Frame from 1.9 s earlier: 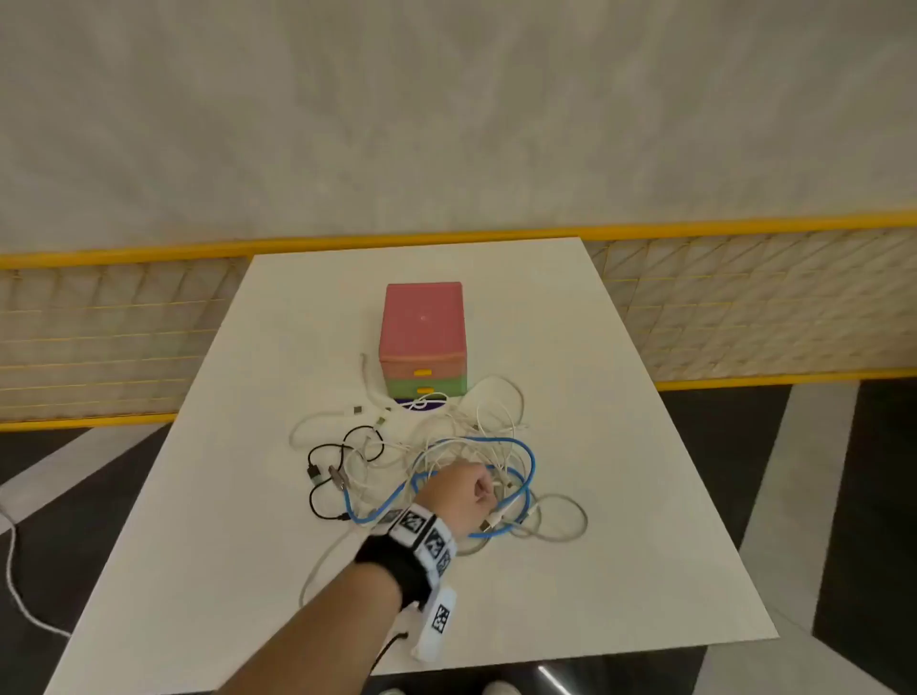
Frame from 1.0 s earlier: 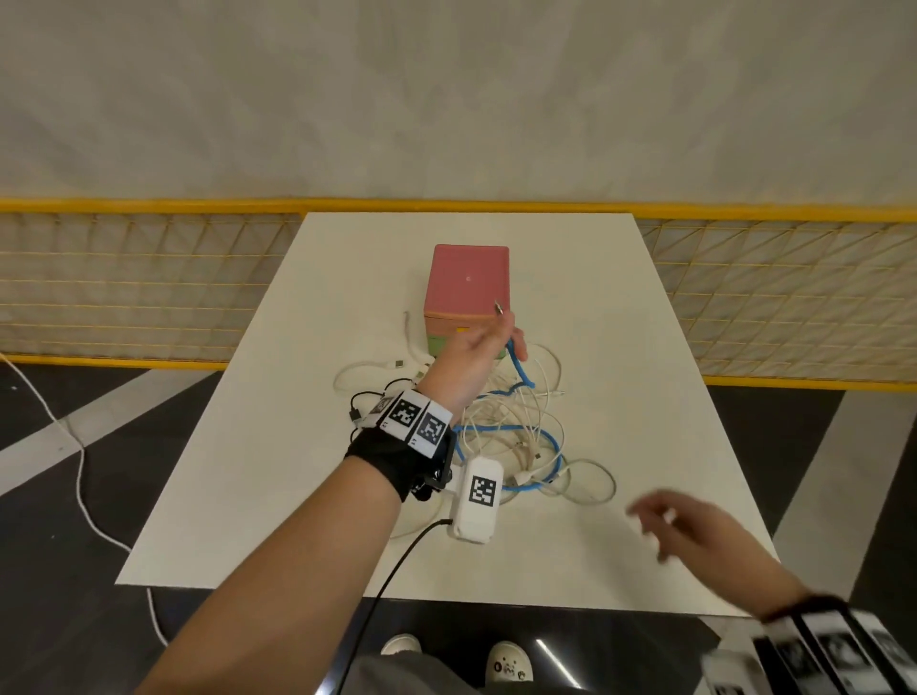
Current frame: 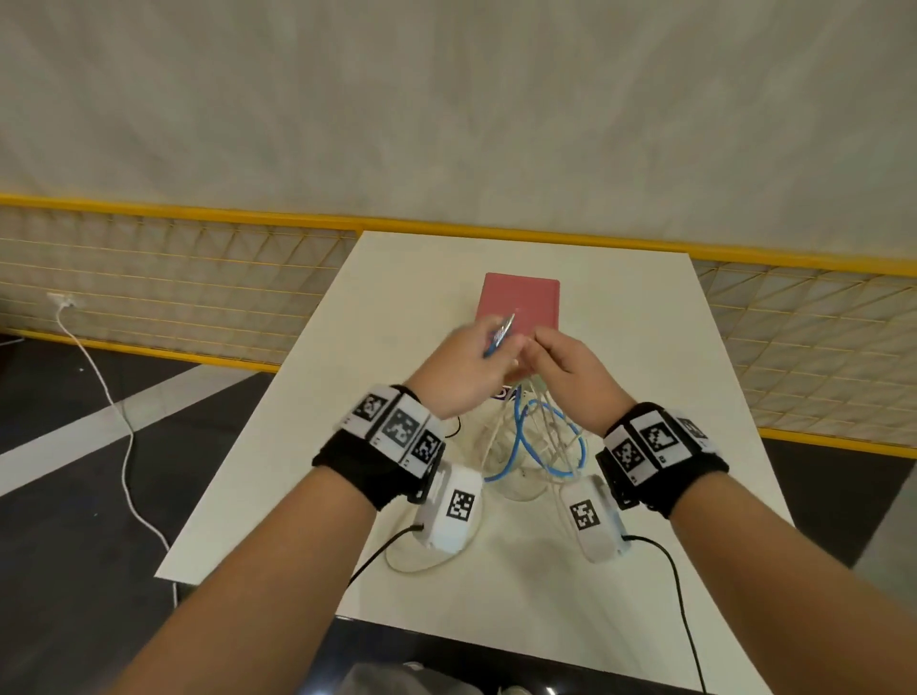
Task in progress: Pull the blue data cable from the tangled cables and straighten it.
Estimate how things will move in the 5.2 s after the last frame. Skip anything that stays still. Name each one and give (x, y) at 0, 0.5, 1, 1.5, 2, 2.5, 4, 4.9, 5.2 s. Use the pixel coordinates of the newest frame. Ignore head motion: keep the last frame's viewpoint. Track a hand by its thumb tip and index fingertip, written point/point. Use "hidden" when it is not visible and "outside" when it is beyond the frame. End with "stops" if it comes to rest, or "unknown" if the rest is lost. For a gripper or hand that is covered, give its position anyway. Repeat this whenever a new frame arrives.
blue data cable: (533, 430) (523, 351) (528, 425) (511, 436) (519, 358) (508, 309) (393, 270) (460, 420) (455, 407)
tangle of white cables: (527, 444) (527, 444) (527, 444) (527, 444) (517, 438) (523, 425) (506, 425) stops
left hand: (522, 334)/(528, 337) (440, 207)/(447, 247) (525, 322)/(516, 347) (532, 342)/(532, 335) (515, 306)/(507, 312) (481, 241)/(480, 259) (484, 297)/(482, 262) (498, 338)/(494, 328) (479, 307)/(460, 301)
right hand: (524, 338)/(530, 368) (528, 360)/(511, 389) (521, 358)/(521, 383) (521, 369)/(511, 394) (538, 374)/(515, 335) (521, 392)/(510, 367) (511, 395)/(517, 390) (496, 352)/(491, 339) (500, 395)/(488, 349)

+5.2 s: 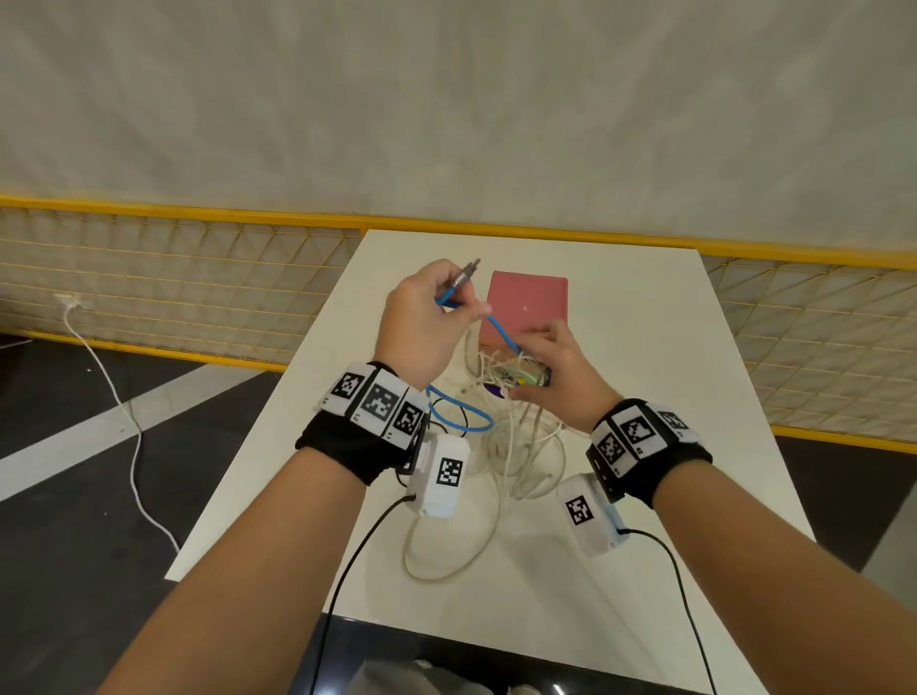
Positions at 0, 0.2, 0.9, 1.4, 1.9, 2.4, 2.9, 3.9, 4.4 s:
blue data cable: (466, 410) (434, 408) (462, 480) (463, 433) (468, 419) (477, 403) (503, 297) (511, 288) (496, 350)
tangle of white cables: (521, 423) (521, 412) (513, 430) (517, 408) (513, 415) (516, 420) (519, 419) (519, 410) (526, 453)
left hand: (490, 308)/(471, 303) (463, 290)/(443, 287) (503, 367)/(508, 350) (462, 306)/(454, 314) (494, 291)/(496, 293) (503, 289)/(509, 292) (522, 339)/(519, 332) (499, 348)/(505, 341) (511, 294)/(501, 303)
right hand: (511, 397)/(498, 351) (510, 390)/(520, 347) (512, 398)/(519, 381) (542, 380)/(543, 378) (517, 363)/(509, 357) (501, 343)/(498, 344) (523, 337)/(523, 351) (562, 304)/(557, 310) (544, 270)/(534, 261)

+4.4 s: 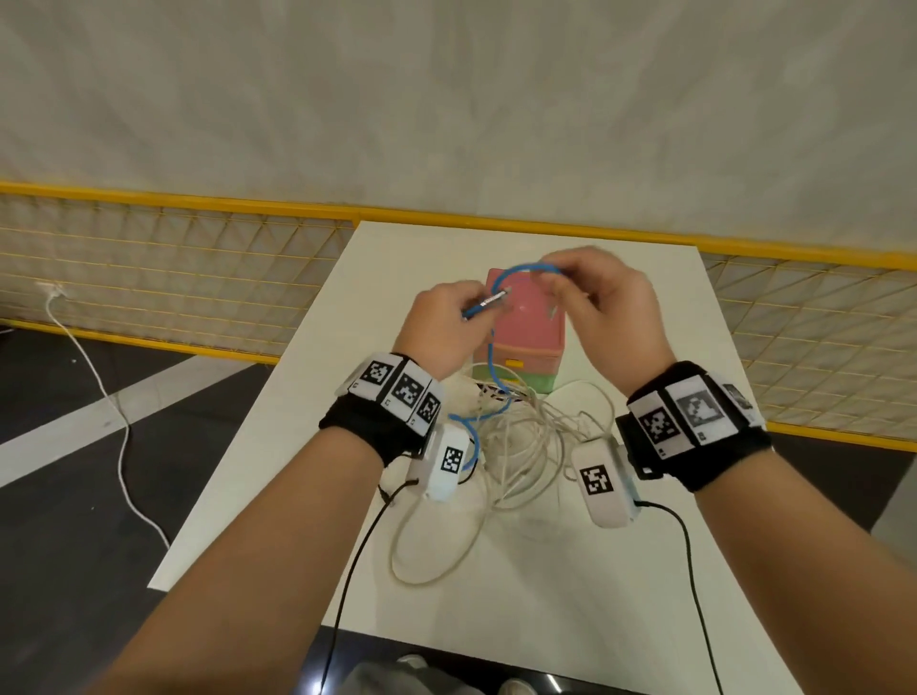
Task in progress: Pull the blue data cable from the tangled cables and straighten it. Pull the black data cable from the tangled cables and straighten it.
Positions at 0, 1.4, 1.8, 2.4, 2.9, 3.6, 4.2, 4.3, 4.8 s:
blue data cable: (491, 358) (427, 468) (377, 472) (321, 545) (298, 555) (360, 496) (349, 590) (339, 595) (346, 563)
black data cable: (470, 473) (470, 473) (470, 473) (470, 473) (276, 480) (328, 531) (398, 517) (400, 512) (341, 457)
left hand: (507, 299)/(497, 308) (423, 234)/(439, 282) (421, 293)/(423, 330) (349, 406)/(337, 442) (332, 409)/(352, 429) (397, 322)/(401, 355) (481, 378)/(471, 394) (479, 403)/(453, 433) (372, 261)/(374, 304)
right hand: (543, 276)/(532, 268) (437, 464)/(433, 495) (387, 484)/(381, 503) (402, 481)/(388, 490) (370, 475)/(368, 472) (410, 388)/(388, 390) (476, 407)/(462, 432) (475, 401)/(458, 422) (455, 472)/(445, 500)

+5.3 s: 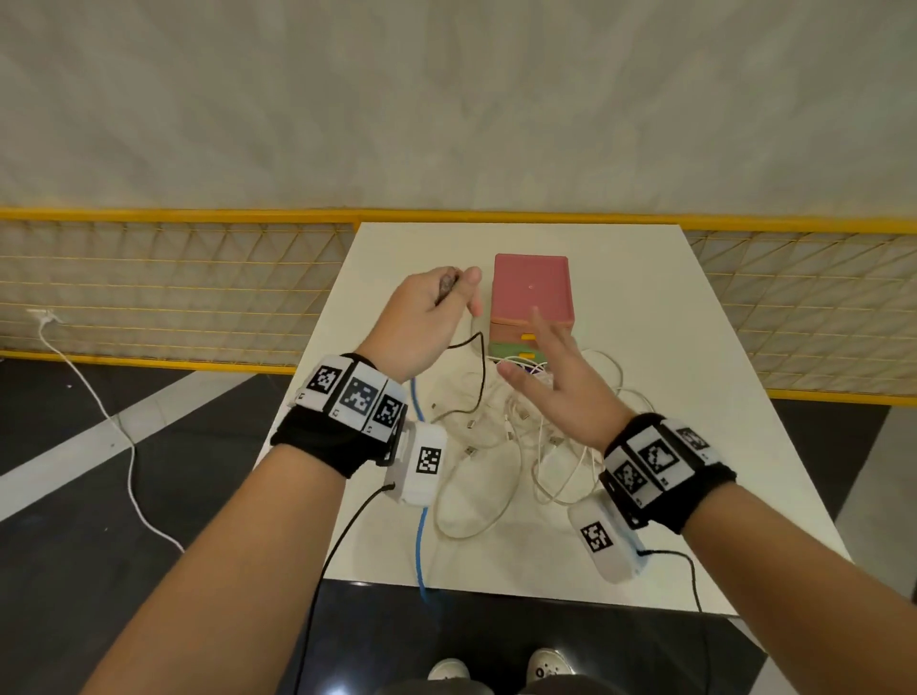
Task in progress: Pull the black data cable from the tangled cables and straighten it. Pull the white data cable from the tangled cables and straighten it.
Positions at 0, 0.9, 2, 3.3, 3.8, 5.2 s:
blue data cable: (423, 516) (404, 484) (389, 474) (413, 514) (415, 485) (414, 470)
black data cable: (481, 375) (396, 420) (380, 428) (380, 464) hidden hidden
thick white data cable: (477, 530) (466, 534) (434, 443) (520, 265) (492, 229) (498, 211)
left hand: (477, 269)/(481, 310) (377, 239)/(360, 281) (435, 323)/(435, 356) (488, 269)/(481, 303) (449, 199)/(455, 173) (451, 182)/(454, 176)
right hand: (498, 363)/(522, 308) (457, 457)/(421, 443) (432, 373)/(444, 364) (488, 263)/(491, 280) (544, 271)/(544, 295) (548, 254)/(557, 280)

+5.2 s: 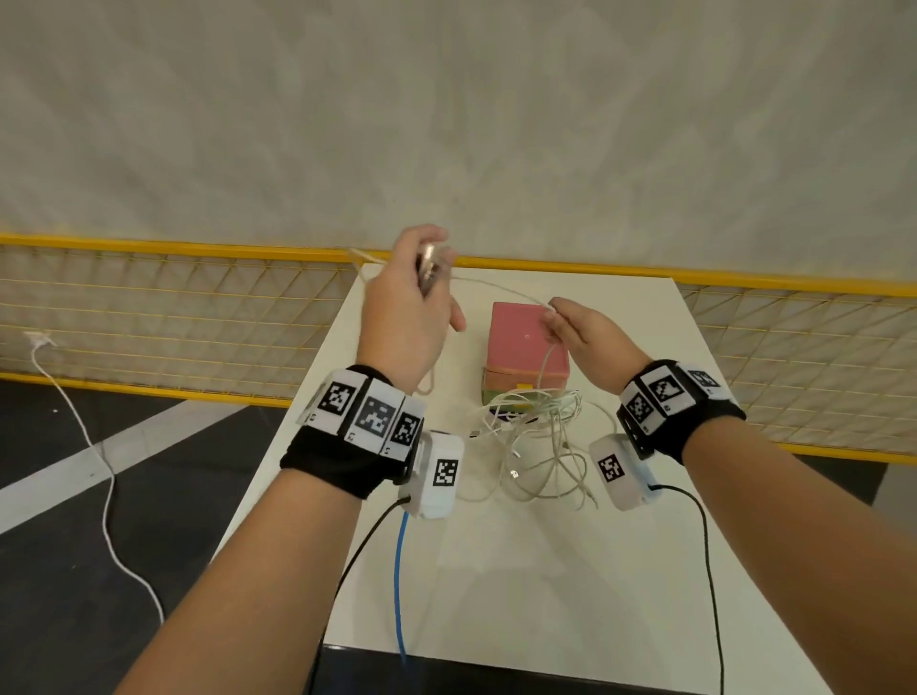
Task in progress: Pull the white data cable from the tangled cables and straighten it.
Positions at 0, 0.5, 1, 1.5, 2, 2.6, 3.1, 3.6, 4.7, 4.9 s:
blue data cable: (401, 533) (417, 542) (413, 539) (390, 434) (427, 464) (415, 473) (430, 493) (424, 504) (415, 480) (404, 492)
black data cable: hidden hidden (433, 372) (422, 405) (440, 446) (441, 470) (442, 491) (443, 485) (421, 484) (419, 492)
thick white data cable: (494, 284) (505, 280) (506, 324) (474, 478) (452, 454) (458, 546) (473, 602) outside (461, 618) (459, 608)
tangle of white cables: (537, 441) (538, 420) (530, 484) stops
left hand: (451, 246)/(454, 240) (487, 251)/(468, 291) (479, 251)/(472, 291) (432, 245)/(427, 284) (459, 240)/(436, 308) (429, 245)/(408, 315) (458, 311)/(439, 370) (433, 286)/(427, 346) (431, 339)/(416, 393) (416, 323)/(395, 371)
right hand: (544, 311)/(552, 338) (556, 359)/(558, 376) (539, 312)/(549, 252) (506, 538)/(539, 547) (436, 481)/(433, 497) (438, 546)/(429, 551) (441, 497)/(434, 521) (432, 567)/(436, 597) (409, 489)/(412, 514) (466, 543)/(446, 520)

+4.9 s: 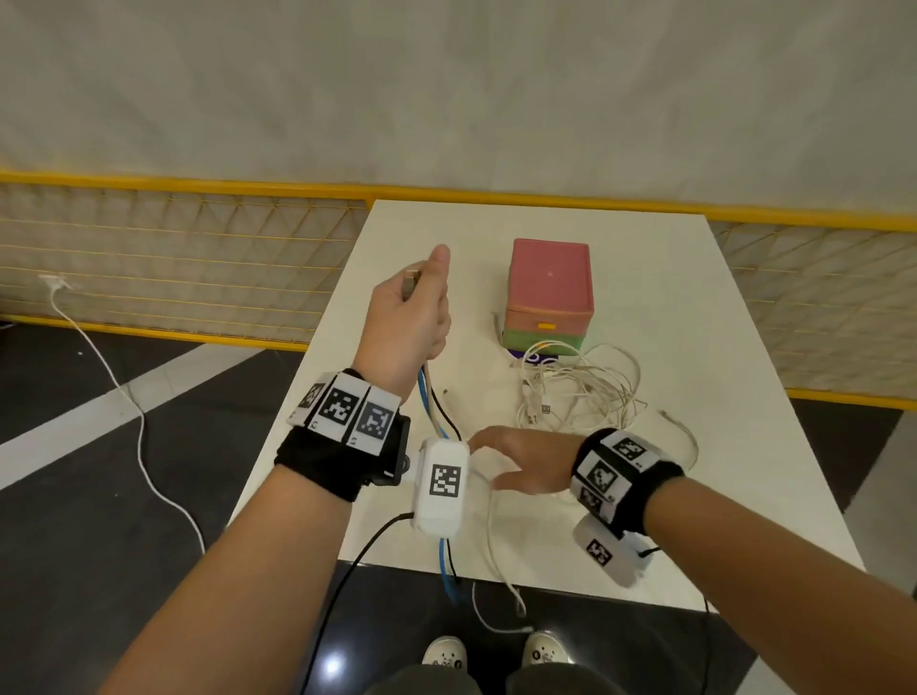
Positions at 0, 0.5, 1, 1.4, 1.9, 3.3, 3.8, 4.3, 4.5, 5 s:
blue data cable: (434, 423) (469, 423) (465, 481) (480, 477) (484, 372) (487, 476) (465, 396) (490, 419) (495, 429) (481, 548)
black data cable: (449, 423) (487, 403) (497, 405) (519, 397) (483, 503) (494, 503) (473, 392) (498, 395) (510, 428) (488, 570)
thick white data cable: (490, 530) (506, 534) (506, 536) (519, 539) (538, 468) (510, 510) (490, 533) (552, 512) (556, 532) (503, 576)
tangle of white cables: (580, 390) (573, 398) (591, 371) (602, 396) (586, 397) (568, 363) (560, 404) (553, 416) (566, 430) (610, 425)
thin white data cable: hidden (542, 392) (543, 357) (560, 363) (547, 296) (549, 271) (508, 317) (540, 305) (548, 314) (588, 267)
left hand: (443, 251)/(423, 301) (501, 281)/(467, 311) (535, 273)/(525, 275) (545, 248)/(539, 285) (449, 184)/(471, 240) (548, 184)/(562, 216) (493, 198)/(506, 235) (540, 226)/(558, 248) (539, 237)/(557, 261) (557, 332)/(592, 273)
right hand: (489, 475)/(469, 453) (554, 388)/(540, 393) (532, 303)/(522, 316) (541, 307)/(526, 315) (575, 313)/(585, 327) (540, 343)/(550, 338) (517, 389)/(521, 385) (530, 363)/(528, 365) (539, 364)/(539, 368) (565, 330)/(558, 334)

